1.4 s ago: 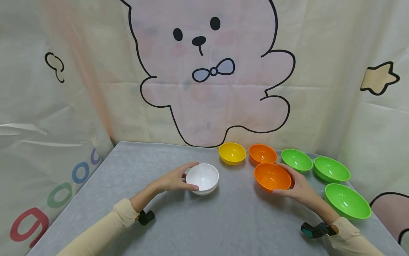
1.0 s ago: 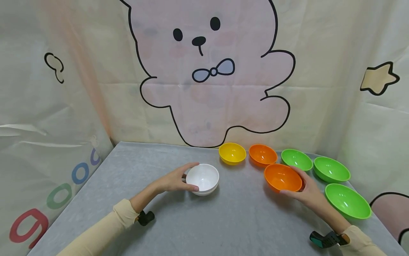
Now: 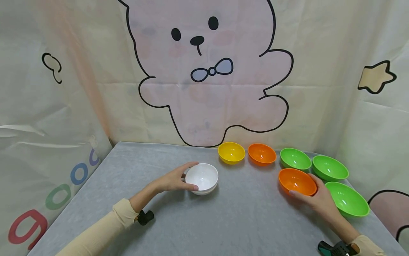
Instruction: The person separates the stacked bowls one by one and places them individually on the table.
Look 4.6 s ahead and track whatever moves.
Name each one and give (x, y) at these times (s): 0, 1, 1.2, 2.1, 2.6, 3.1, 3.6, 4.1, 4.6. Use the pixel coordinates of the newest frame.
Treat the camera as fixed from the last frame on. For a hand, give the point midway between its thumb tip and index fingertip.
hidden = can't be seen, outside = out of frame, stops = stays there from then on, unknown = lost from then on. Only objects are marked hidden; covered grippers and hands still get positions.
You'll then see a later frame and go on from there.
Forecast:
right hand: (305, 184) (307, 183) (306, 182) (307, 170) (297, 163) (269, 159) (249, 160) (234, 164) (223, 167)

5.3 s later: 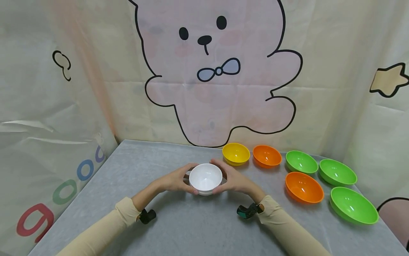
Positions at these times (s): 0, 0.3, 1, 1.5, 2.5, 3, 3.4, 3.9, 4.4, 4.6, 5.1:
white bowl: (206, 178) (206, 178) (206, 178) (207, 177) (219, 168) (232, 169) (243, 170) (251, 175) (256, 179) (257, 180) (261, 181)
right hand: (213, 175) (211, 176) (210, 177) (211, 176) (223, 167) (236, 168) (246, 168) (254, 173) (261, 177) (263, 178) (266, 179)

